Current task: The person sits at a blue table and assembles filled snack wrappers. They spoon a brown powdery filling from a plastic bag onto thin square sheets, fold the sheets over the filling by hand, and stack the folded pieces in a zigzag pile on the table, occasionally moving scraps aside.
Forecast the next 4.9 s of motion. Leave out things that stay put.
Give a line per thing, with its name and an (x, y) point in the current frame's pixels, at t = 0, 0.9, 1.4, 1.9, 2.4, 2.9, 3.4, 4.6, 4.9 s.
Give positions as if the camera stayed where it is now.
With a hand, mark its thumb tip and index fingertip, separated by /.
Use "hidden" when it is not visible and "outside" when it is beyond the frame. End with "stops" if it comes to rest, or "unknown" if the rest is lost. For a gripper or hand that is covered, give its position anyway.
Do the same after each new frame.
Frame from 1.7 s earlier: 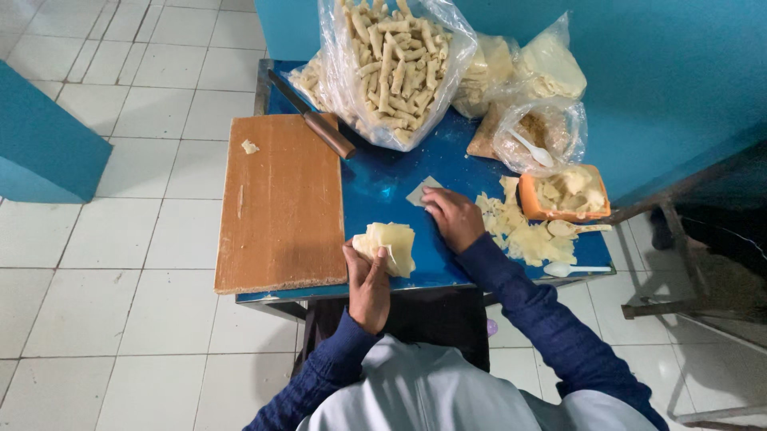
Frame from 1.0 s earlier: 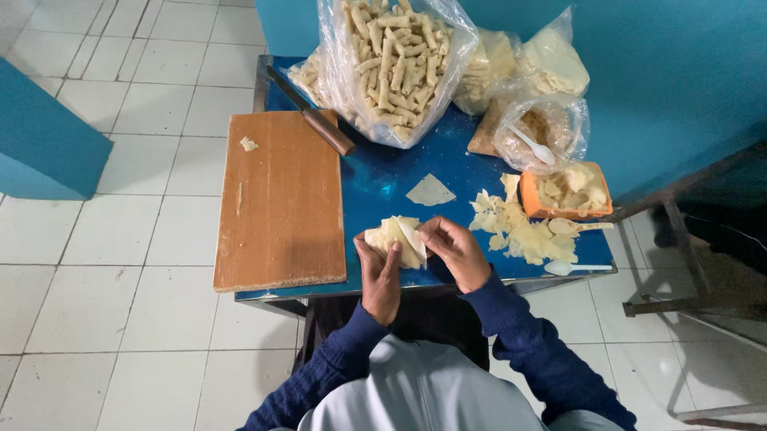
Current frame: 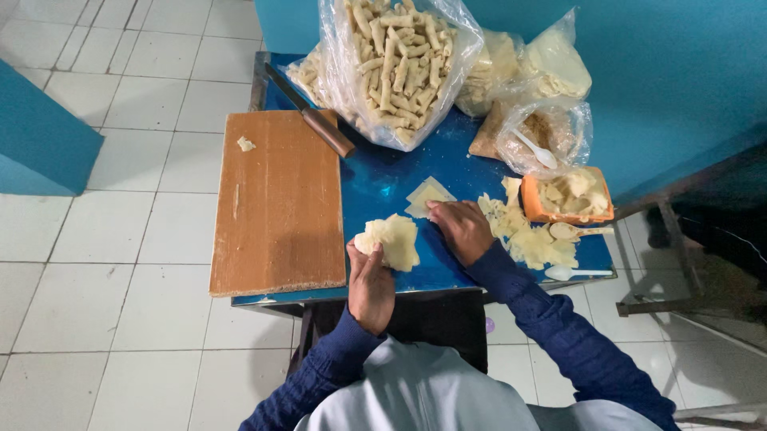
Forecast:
stack of pale yellow wrapper sheets: (389, 242) (398, 246) (395, 247) (403, 242) (402, 248) (406, 250) (409, 252) (407, 252) (404, 256)
thin square wrapper sheet: hidden (438, 221) (423, 210) stops
left hand: (377, 246)/(372, 234) (382, 250)/(375, 242) (379, 261)/(369, 243) (393, 257)/(381, 242) (409, 258)/(386, 241) (405, 253)/(391, 244) (403, 254)/(394, 243) (415, 254)/(394, 243) (403, 253)/(385, 245)
right hand: (432, 219)/(430, 210) (453, 212)/(450, 210) (436, 224)/(431, 216) (414, 255)/(416, 240) (423, 251)/(419, 250) (418, 257)/(419, 252) (420, 255)/(423, 249) (428, 253)/(423, 255) (451, 237)/(447, 238)

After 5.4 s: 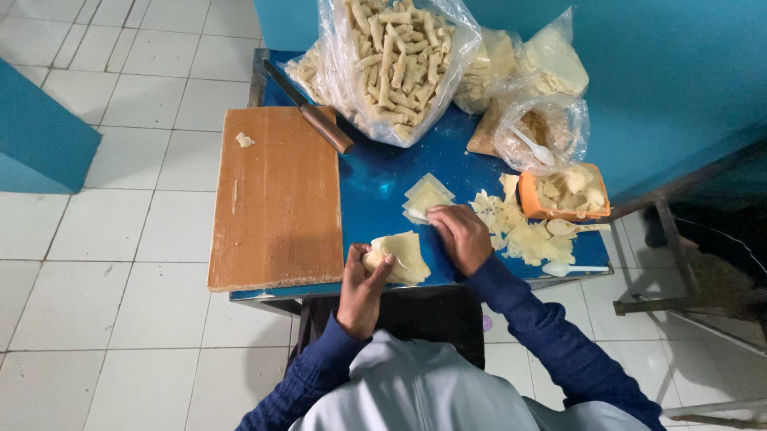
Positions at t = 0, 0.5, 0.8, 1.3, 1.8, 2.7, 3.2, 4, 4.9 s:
thin square wrapper sheet: hidden hidden (416, 248) (422, 221) (426, 224) (425, 222) (425, 222) hidden hidden
thin square wrapper sheet: hidden hidden hidden hidden hidden (418, 255) (443, 236) (428, 234) (431, 235)
left hand: (389, 258)/(375, 252) (395, 257)/(380, 251) (399, 256)/(384, 250) (384, 258)/(378, 256) (377, 250)/(378, 252) (411, 259)/(391, 246) (396, 263)/(380, 254) (390, 264)/(375, 252) (389, 267)/(376, 255)
right hand: (435, 219)/(433, 213) (431, 237)/(428, 225) (423, 251)/(426, 250) (434, 219)/(433, 213) (430, 241)/(428, 232) (427, 255)/(424, 258) (462, 223)/(456, 220) (439, 249)/(433, 239) (469, 217)/(471, 214)

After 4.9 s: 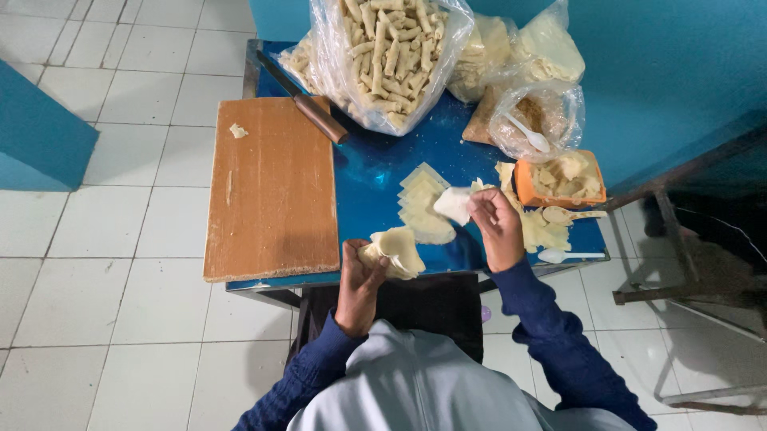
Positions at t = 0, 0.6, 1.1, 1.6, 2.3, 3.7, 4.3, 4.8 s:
stack of pale yellow wrapper sheets: (393, 251) (390, 248) (394, 246) (392, 257) (382, 254) (332, 223) (281, 221) (281, 221)
thin square wrapper sheet: (454, 205) (429, 232) (432, 229) (432, 229) hidden hidden hidden hidden
thin square wrapper sheet: hidden hidden (404, 246) (459, 215) (425, 243) (424, 246) hidden hidden
thin square wrapper sheet: hidden hidden hidden hidden hidden (446, 216) (424, 253) (430, 257)
left hand: (386, 258)/(372, 245) (383, 257)/(369, 245) (393, 254)/(379, 242) (383, 262)/(369, 249) (374, 261)/(359, 249) (332, 232)/(299, 214) (353, 250)/(349, 222) (414, 285)/(417, 251)
right hand: (465, 207)/(467, 203) (439, 252)/(434, 241) (410, 251)/(412, 250) (469, 213)/(468, 214) (435, 266)/(426, 257) (459, 225)/(458, 218) (440, 270)/(427, 264) (481, 243)/(477, 238)

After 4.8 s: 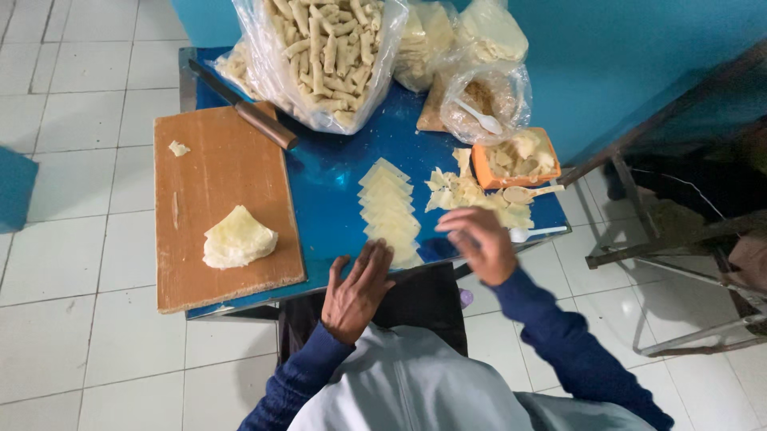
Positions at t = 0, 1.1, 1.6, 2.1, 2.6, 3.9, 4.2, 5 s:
left hand: (390, 283)/(389, 248) (388, 285)/(387, 250) (388, 287)/(387, 250) (389, 286)/(387, 249) (397, 282)/(385, 238) (402, 277)/(385, 240) (401, 274)/(385, 234) (397, 254)/(381, 235)
right hand: (450, 232)/(446, 228) (530, 190)/(547, 168) (536, 188)/(540, 174) (549, 182)/(543, 157) (438, 250)/(400, 231) (432, 230)/(394, 214) (442, 218)/(398, 201) (427, 221)/(390, 208)

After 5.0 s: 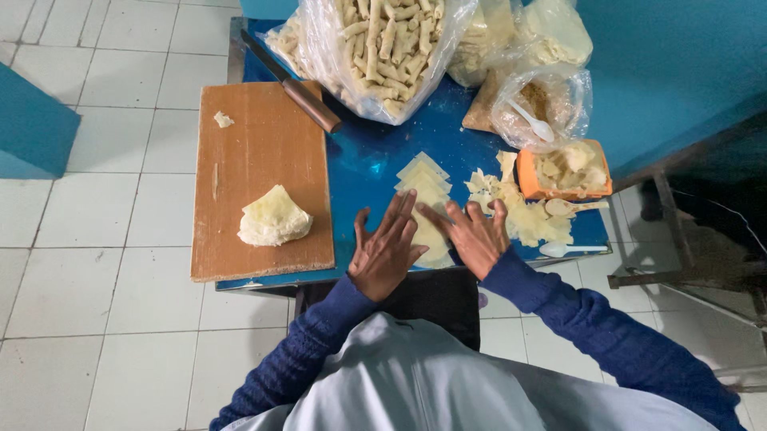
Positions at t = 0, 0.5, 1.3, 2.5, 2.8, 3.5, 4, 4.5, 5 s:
white plastic spoon: (535, 125) (535, 125) (535, 125) (535, 125) (535, 125) (529, 123) (524, 95) (559, 107) (557, 116)
left hand: (422, 251)/(409, 229) (426, 251)/(410, 228) (418, 231)/(407, 187) (430, 218)/(413, 198) (427, 220)/(411, 198) (404, 234)/(403, 205) (397, 238)/(395, 219) (394, 240)/(394, 221) (399, 245)/(390, 232)
right hand: (456, 221)/(420, 204) (468, 205)/(435, 183) (464, 198)/(418, 185) (469, 174)/(423, 143) (464, 168)/(428, 144) (546, 121)/(541, 118) (527, 94)/(531, 85) (564, 104)/(569, 102) (574, 112)/(570, 113)

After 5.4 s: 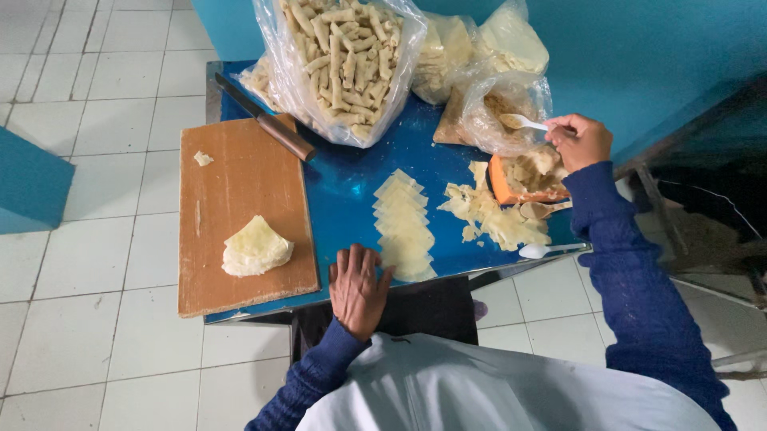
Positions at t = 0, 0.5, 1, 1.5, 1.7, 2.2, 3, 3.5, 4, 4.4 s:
white plastic spoon: (525, 123) (448, 227) (422, 266) (430, 254) (521, 162) (517, 137) stops
left hand: (392, 270)/(377, 265) (388, 266)/(384, 263) (392, 262)/(389, 262) (392, 263)/(391, 259) (395, 265)/(396, 258) (396, 271)/(398, 257) (405, 285)/(403, 262) (408, 285)/(405, 262) (399, 263)/(408, 254) (408, 263)/(403, 260)
right hand: (554, 123)/(546, 118) (483, 231)/(474, 226) (452, 276)/(448, 271) (464, 266)/(462, 261) (544, 180)/(544, 172) (469, 233)/(466, 223) (433, 273)/(430, 258) (428, 270)/(424, 263) (423, 264)/(417, 253) (420, 266)/(418, 258)

